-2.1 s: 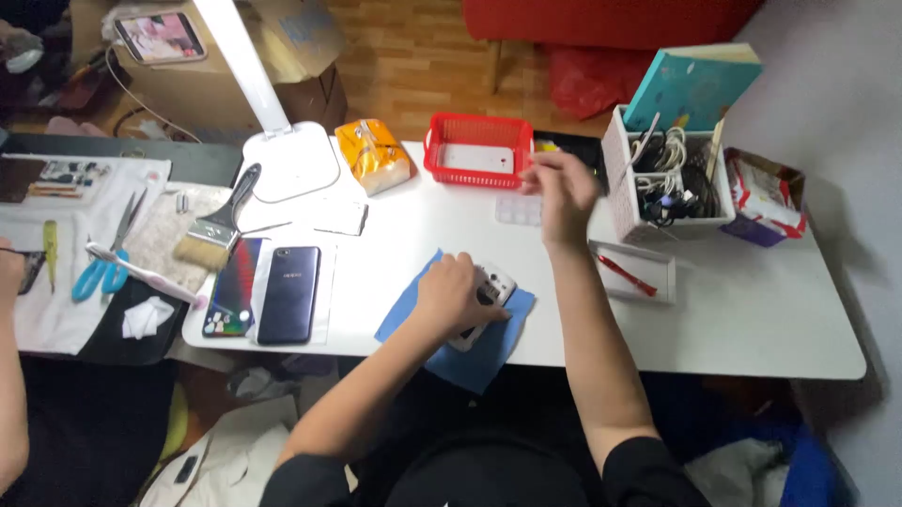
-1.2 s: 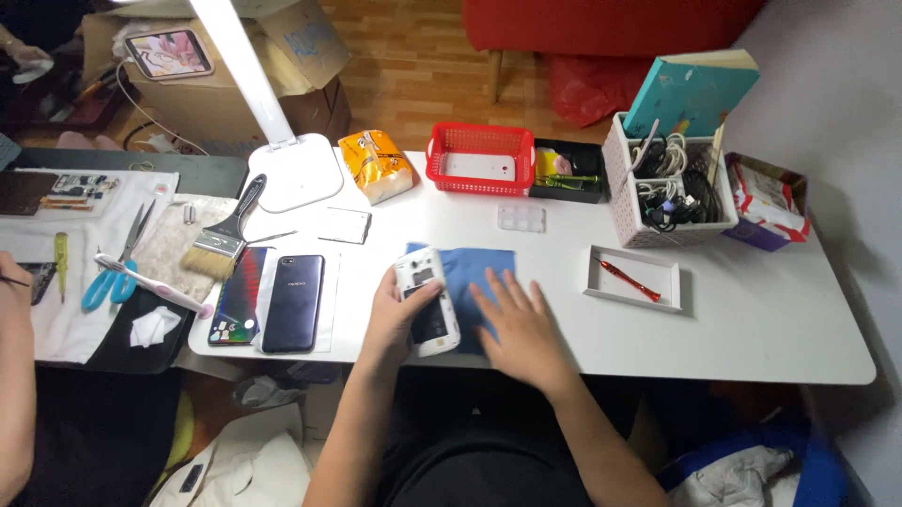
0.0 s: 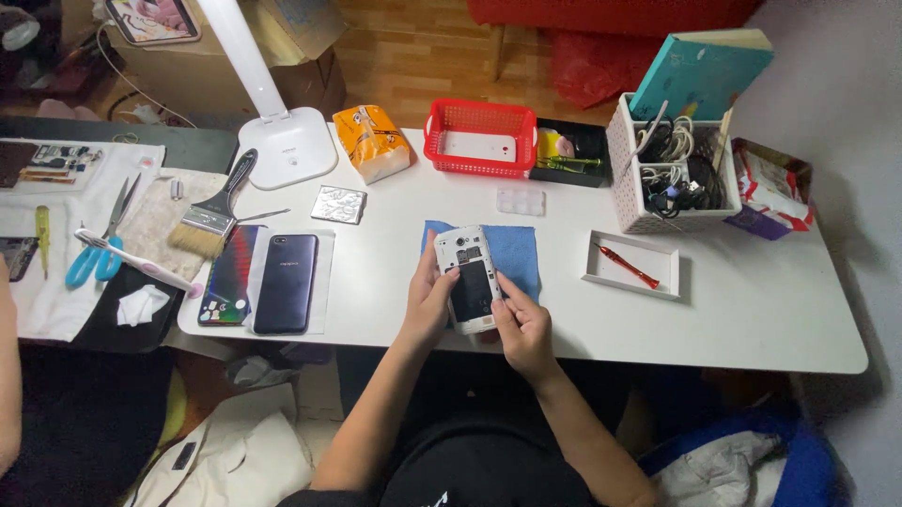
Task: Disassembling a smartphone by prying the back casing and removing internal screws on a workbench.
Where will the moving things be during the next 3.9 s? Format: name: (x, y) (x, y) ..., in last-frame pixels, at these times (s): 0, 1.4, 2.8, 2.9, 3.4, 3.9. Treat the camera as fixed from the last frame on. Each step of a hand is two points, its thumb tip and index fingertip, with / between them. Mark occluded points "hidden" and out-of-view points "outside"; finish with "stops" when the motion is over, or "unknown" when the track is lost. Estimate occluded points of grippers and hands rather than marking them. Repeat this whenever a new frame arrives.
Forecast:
white smartphone: (469, 279) (461, 279) (457, 283) (455, 281) (439, 262) (435, 260)
red precision screwdriver: (627, 265) (627, 265) (561, 278) (545, 260) (533, 300) (522, 310)
black phone battery: (471, 292) (464, 293) (459, 298) (456, 295) (446, 270) (444, 268)
left hand: (453, 268)/(428, 231) (448, 269)/(422, 226) (471, 276)/(430, 230) (464, 271)/(428, 230) (437, 253)/(402, 232) (432, 252)/(408, 233)
right hand: (494, 303)/(488, 272) (493, 307)/(491, 280) (579, 261)/(564, 242) (531, 276)/(540, 247) (556, 291)/(511, 264) (507, 300)/(499, 290)

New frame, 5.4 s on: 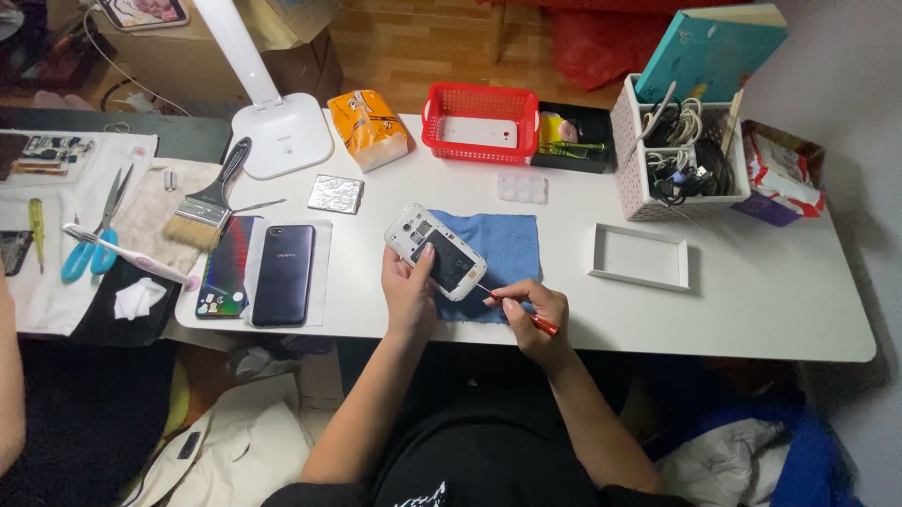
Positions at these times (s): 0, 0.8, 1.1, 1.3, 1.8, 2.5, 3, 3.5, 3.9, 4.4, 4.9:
white smartphone: (435, 252) (432, 248) (444, 254) (461, 263) (465, 265) stops
red precision screwdriver: (521, 311) (516, 314) (512, 312) (520, 307) (520, 307) (516, 291) stops
black phone battery: (444, 261) (438, 257) (450, 266) (468, 274) (471, 276) (482, 275) stops
left hand: (428, 242)/(410, 227) (399, 241)/(403, 220) (409, 243)/(425, 207) (429, 254)/(436, 215) (446, 278)/(435, 217) (460, 271)/(438, 215) (447, 278)/(436, 227) stops
right hand: (505, 299)/(493, 296) (494, 304)/(482, 297) (489, 303)/(476, 297) (495, 298)/(480, 294) (495, 300)/(479, 295) (471, 310)/(491, 276) (470, 313)/(488, 280) stops

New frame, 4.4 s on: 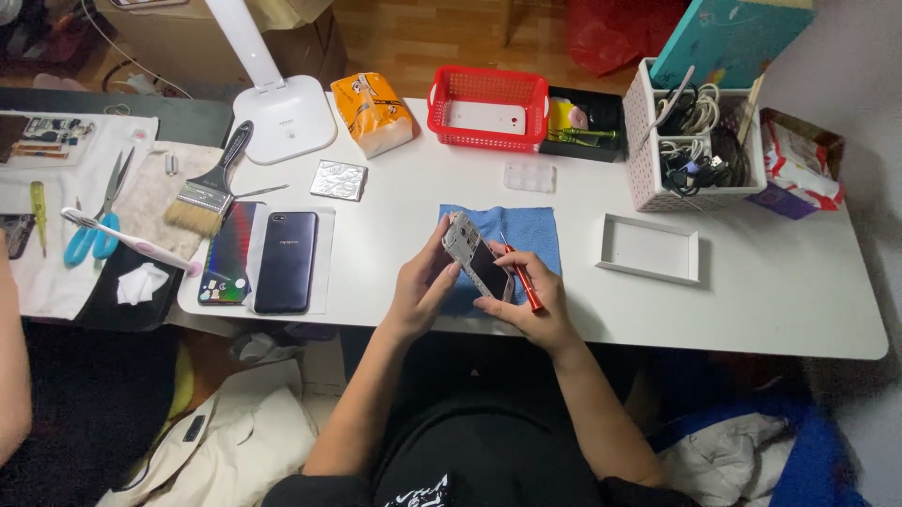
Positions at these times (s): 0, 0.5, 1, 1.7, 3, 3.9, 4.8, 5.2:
red precision screwdriver: (523, 277) (523, 277) (523, 278) (522, 280) (530, 289) (549, 304) (521, 298) (521, 298)
left hand: (456, 268)/(446, 217) (455, 267)/(444, 216) (453, 267)/(444, 218) (459, 268)/(446, 219) (435, 242)/(461, 229) (486, 262)/(469, 237) stops
right hand: (472, 306)/(495, 266) (471, 307)/(494, 267) (472, 306)/(495, 266) (475, 308)/(496, 267) (492, 281)/(505, 273) (549, 285)/(538, 280) (498, 289)/(503, 282) (496, 291)/(503, 282)

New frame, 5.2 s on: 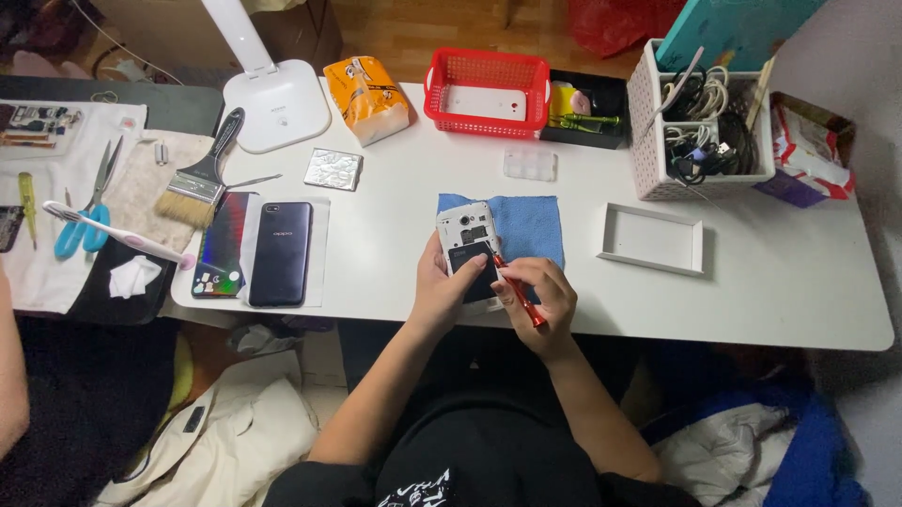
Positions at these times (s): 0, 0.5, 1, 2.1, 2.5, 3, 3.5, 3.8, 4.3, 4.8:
white smartphone: (472, 256) (472, 256) (471, 256) (477, 263) (474, 262) (473, 261) (471, 261) (469, 256) (446, 236) (424, 236)
red precision screwdriver: (519, 289) (518, 288) (521, 292) (524, 247) (545, 241) (535, 254) (539, 255) (558, 249) (550, 240) (557, 254)
black phone battery: (475, 272) (475, 272) (474, 271) (478, 280) (476, 278) (475, 275) (473, 274) (471, 268) (453, 243) (439, 243)
left hand: (486, 253)/(469, 229) (486, 253)/(469, 227) (488, 253)/(470, 225) (493, 257)/(475, 226) (489, 254)/(474, 230) (436, 239)/(458, 218) (419, 243)/(464, 214) (412, 237)/(457, 206) (401, 237)/(422, 206) (404, 253)/(391, 218)
right hand: (493, 281)/(499, 273) (492, 282)/(500, 273) (497, 287)/(504, 276) (508, 244)/(500, 235) (539, 236)/(520, 235) (529, 250)/(517, 251) (534, 251)/(519, 251) (556, 245)/(542, 242) (516, 274)/(536, 240) (483, 298)/(470, 268)

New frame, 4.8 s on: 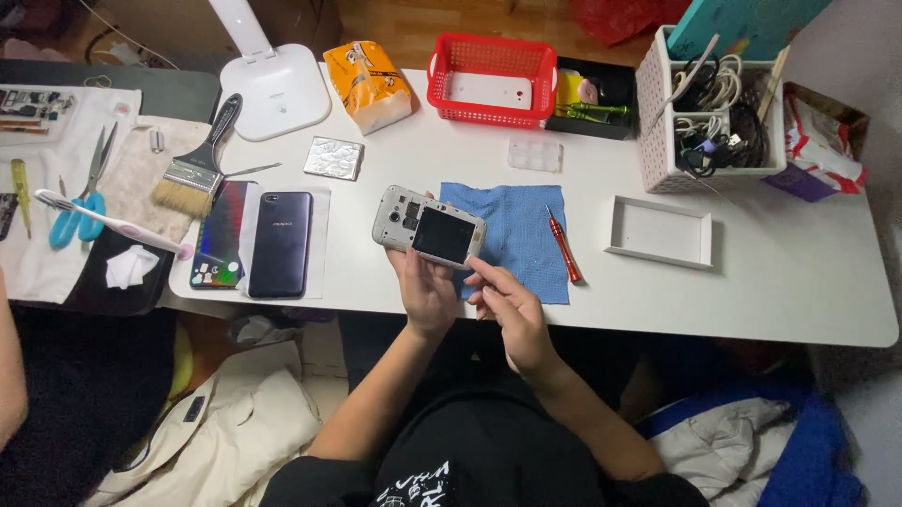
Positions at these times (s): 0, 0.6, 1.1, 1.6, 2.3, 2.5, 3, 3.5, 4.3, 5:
white smartphone: (428, 228) (430, 228) (433, 228) (442, 232) (454, 240) (454, 240) (454, 240) (455, 240) (455, 239) (446, 232)
black phone battery: (444, 235) (447, 238) (451, 238) (479, 245) (630, 207) (627, 223) stops
left hand: (408, 246)/(395, 210) (390, 237)/(425, 211) (395, 231)/(418, 210) (407, 232)/(431, 207) (413, 223)/(445, 211) (415, 223)/(445, 210) (414, 223)/(444, 212) (416, 221)/(445, 213) (416, 222)/(446, 208) (404, 226)/(433, 208)
right hand: (487, 292)/(474, 261) (496, 295)/(467, 263) (494, 290)/(480, 261) (471, 270)/(486, 238) (650, 217)/(643, 218) (667, 218)/(659, 225) (673, 219)/(664, 226) (663, 219)/(661, 231) (598, 227)/(587, 215) (508, 292)/(476, 278)

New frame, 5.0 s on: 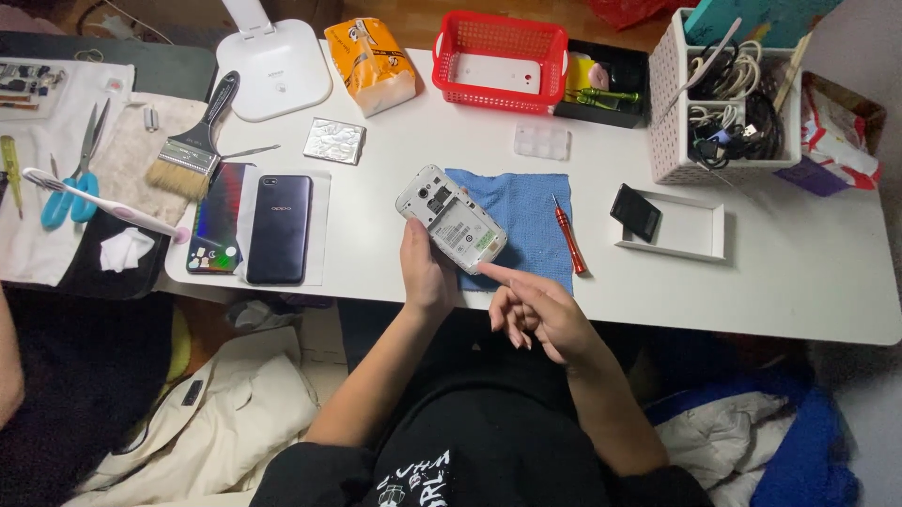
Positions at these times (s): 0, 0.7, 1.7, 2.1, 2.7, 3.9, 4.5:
white smartphone: (451, 220) (448, 220) (455, 228) (446, 242) (450, 246) (461, 252) (469, 257)
left hand: (408, 213)/(438, 195) (402, 215)/(434, 196) (416, 212)/(444, 203) (431, 210)/(446, 224) (436, 215)/(449, 229) (453, 222)/(457, 224) (466, 228)/(467, 225)
right hand: (514, 283)/(481, 267) (514, 283)/(475, 261) (486, 272)/(495, 253) (473, 277)/(470, 266) (472, 283)/(472, 269) (480, 266)/(489, 253) (483, 263)/(489, 250)

